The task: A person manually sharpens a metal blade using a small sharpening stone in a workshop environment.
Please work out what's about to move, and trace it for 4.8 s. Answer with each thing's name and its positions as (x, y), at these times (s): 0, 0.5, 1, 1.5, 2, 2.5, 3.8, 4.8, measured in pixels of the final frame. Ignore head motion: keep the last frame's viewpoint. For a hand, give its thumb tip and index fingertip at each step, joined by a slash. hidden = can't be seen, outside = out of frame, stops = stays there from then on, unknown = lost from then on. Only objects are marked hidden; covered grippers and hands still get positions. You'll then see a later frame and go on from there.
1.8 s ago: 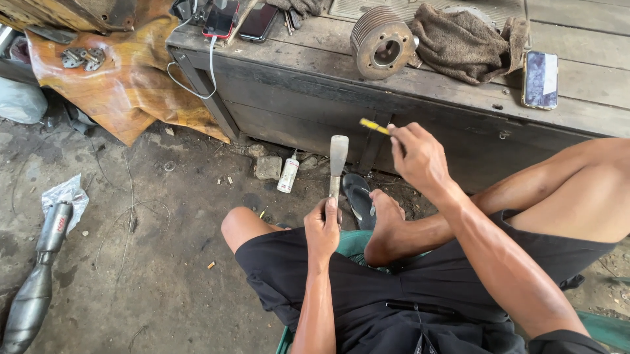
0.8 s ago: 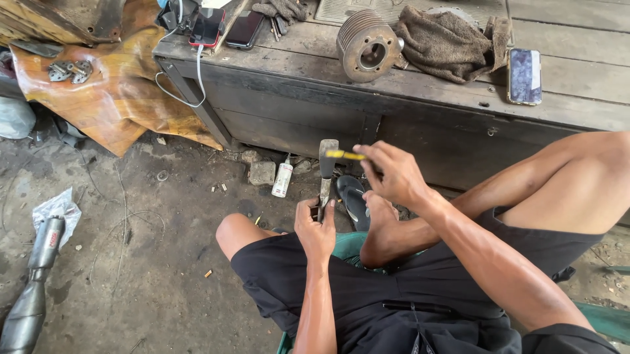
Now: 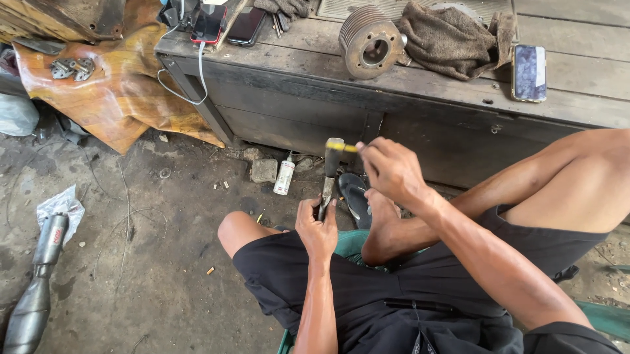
right hand: (362, 157)/(365, 162) (362, 161)/(364, 164) (362, 157)/(363, 162) (363, 159)/(363, 162) (361, 162)/(363, 165) (361, 162)/(362, 165) (360, 164)/(363, 167) (373, 151)/(373, 154)

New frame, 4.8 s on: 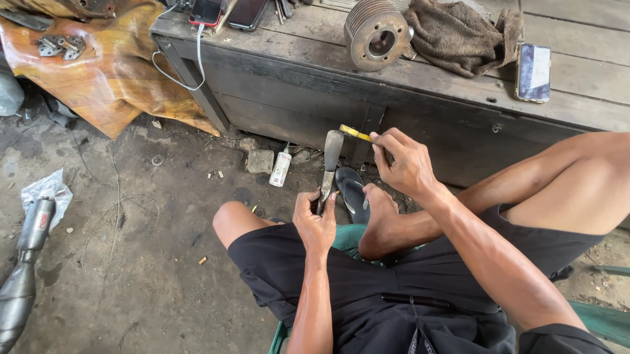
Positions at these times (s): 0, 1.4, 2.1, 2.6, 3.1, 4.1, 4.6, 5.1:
small yellow sharpening tool: (362, 136) (357, 146) (362, 138) (361, 139) (355, 145) stops

